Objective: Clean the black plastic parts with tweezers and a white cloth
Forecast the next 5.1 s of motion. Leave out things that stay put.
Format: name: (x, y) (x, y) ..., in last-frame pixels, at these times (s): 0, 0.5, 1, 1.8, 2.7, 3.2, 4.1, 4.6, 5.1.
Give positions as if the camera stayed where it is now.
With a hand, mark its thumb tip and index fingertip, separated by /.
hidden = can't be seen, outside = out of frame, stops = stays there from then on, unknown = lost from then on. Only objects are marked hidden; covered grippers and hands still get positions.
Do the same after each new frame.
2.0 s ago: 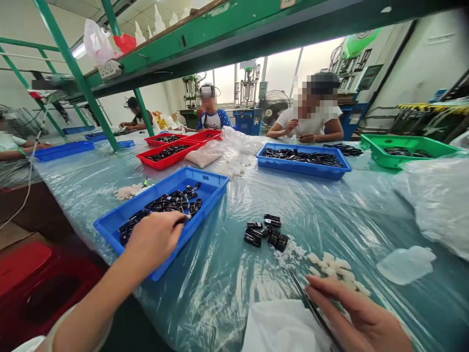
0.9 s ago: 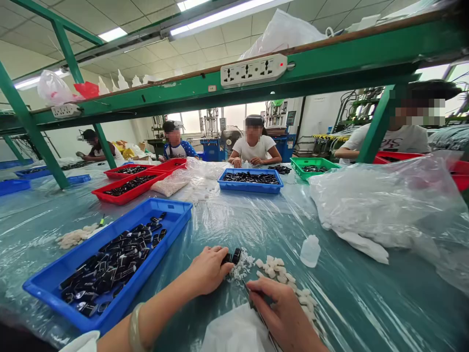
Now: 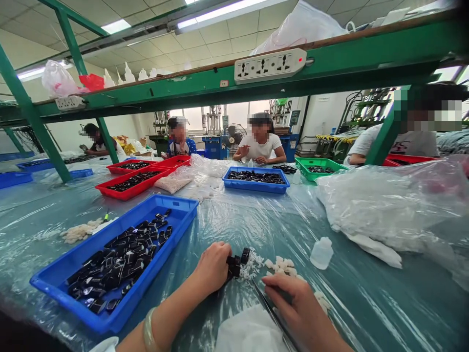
black plastic part: (232, 262) (260, 274) (267, 290) (261, 289) (261, 291) (263, 297) (259, 295) (259, 291) (259, 291)
metal tweezers: (273, 315) (273, 315) (273, 315) (282, 323) (316, 251) (316, 265) (325, 289) (323, 289) (319, 268)
left hand: (221, 261)/(231, 259) (261, 278)/(259, 279) (275, 307)/(278, 298) (265, 278)/(268, 295) (266, 285)/(267, 299) (263, 285)/(272, 304) (262, 283)/(269, 303) (261, 278)/(264, 300) (260, 282)/(266, 298)
right hand: (265, 280)/(257, 284) (272, 277)/(263, 262) (270, 276)/(265, 282) (290, 330)/(294, 340) (291, 257)/(285, 264) (290, 270)/(282, 269) (284, 291)/(276, 280) (286, 290)/(275, 275) (288, 269)/(284, 267)

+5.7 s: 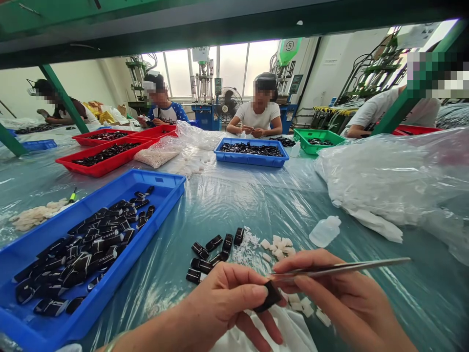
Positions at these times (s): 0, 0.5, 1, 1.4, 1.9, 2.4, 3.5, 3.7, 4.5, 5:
black plastic part: (267, 296) (264, 286) (269, 293) (270, 294) (270, 295) (271, 296) (269, 288) (262, 277) (258, 273) (266, 283)
metal tweezers: (341, 268) (327, 248) (311, 252) (303, 254) (303, 254) (304, 254) (330, 240) (303, 272) (302, 321) (302, 321)
left hand: (271, 287)/(283, 301) (268, 280)/(280, 285) (279, 320)/(280, 285) (283, 324)/(283, 288) (281, 320)/(280, 287) (281, 323)/(280, 287) (281, 312)/(277, 284) (265, 280)/(274, 276) (254, 259)/(272, 266) (271, 286)/(279, 278)
right hand: (298, 271)/(287, 264) (298, 253)/(300, 253) (288, 262)/(293, 255) (283, 263)/(289, 259) (281, 267)/(290, 263) (282, 267)/(289, 267) (308, 241)/(312, 236) (290, 274)/(295, 277) (279, 266)/(265, 255) (273, 276)/(262, 277)

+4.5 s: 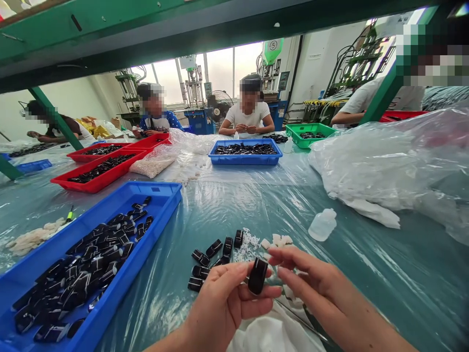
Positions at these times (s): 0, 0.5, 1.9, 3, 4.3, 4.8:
black plastic part: (257, 276) (266, 285) (271, 292) (267, 293) (271, 297) (276, 306)
small translucent squeeze bottle: (322, 225) (322, 225) (322, 225) (322, 225) (314, 236) (301, 267)
left hand: (251, 261)/(270, 267) (270, 287)/(278, 278) (280, 301)/(284, 287) (267, 278)/(284, 290) (281, 312)/(287, 307) (286, 324)/(297, 330)
right hand: (277, 266)/(264, 256) (272, 277)/(261, 279) (282, 276)/(280, 282) (277, 279)/(275, 288) (311, 236)/(300, 217) (321, 259)/(284, 248)

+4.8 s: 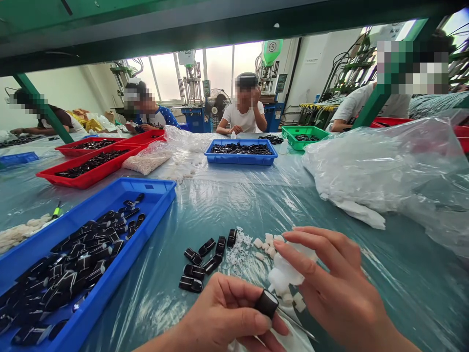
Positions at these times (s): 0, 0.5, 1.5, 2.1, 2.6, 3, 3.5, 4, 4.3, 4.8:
black plastic part: (267, 304) (269, 307) (267, 308) (266, 307) (266, 308) (266, 308) (265, 307) (268, 310) (268, 312) (271, 317)
small translucent squeeze bottle: (292, 266) (292, 271) (293, 272) (295, 274) stops
left hand: (275, 322)/(286, 328) (278, 323)/(289, 327) (275, 325)/(287, 328) (273, 326)/(286, 326) (275, 325)/(287, 328) (275, 324)/(288, 323) (274, 325)/(286, 328) (275, 330)/(287, 330) (276, 332)/(288, 338) (275, 334)/(286, 334)
right hand: (311, 258)/(276, 247) (304, 256)/(275, 253) (302, 257)/(277, 255) (304, 258)/(279, 257) (306, 258)/(279, 257) (307, 259)/(280, 259) (308, 259)/(280, 259) (305, 258)/(279, 260) (308, 262)/(279, 261) (304, 265)/(278, 261)

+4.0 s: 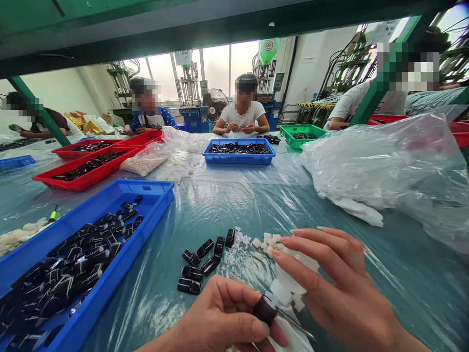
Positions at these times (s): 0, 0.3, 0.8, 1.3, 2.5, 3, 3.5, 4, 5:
black plastic part: (265, 311) (266, 313) (269, 318) (270, 320) (266, 315) (266, 313) (268, 316) (267, 314) (266, 312)
left hand: (272, 331)/(285, 331) (274, 333)/(286, 339) (273, 335)/(284, 335) (271, 338)/(283, 339) (271, 335)/(285, 341) (273, 334)/(286, 344) (273, 338)/(285, 343) (273, 336)/(286, 342) (270, 331)/(285, 340)
right hand: (302, 257)/(276, 260) (305, 261)/(276, 261) (302, 264)/(275, 261) (301, 262)/(274, 260) (300, 265)/(278, 266) (299, 267)/(278, 264) (300, 265)/(275, 262) (301, 259)/(276, 261) (300, 261)/(277, 263)

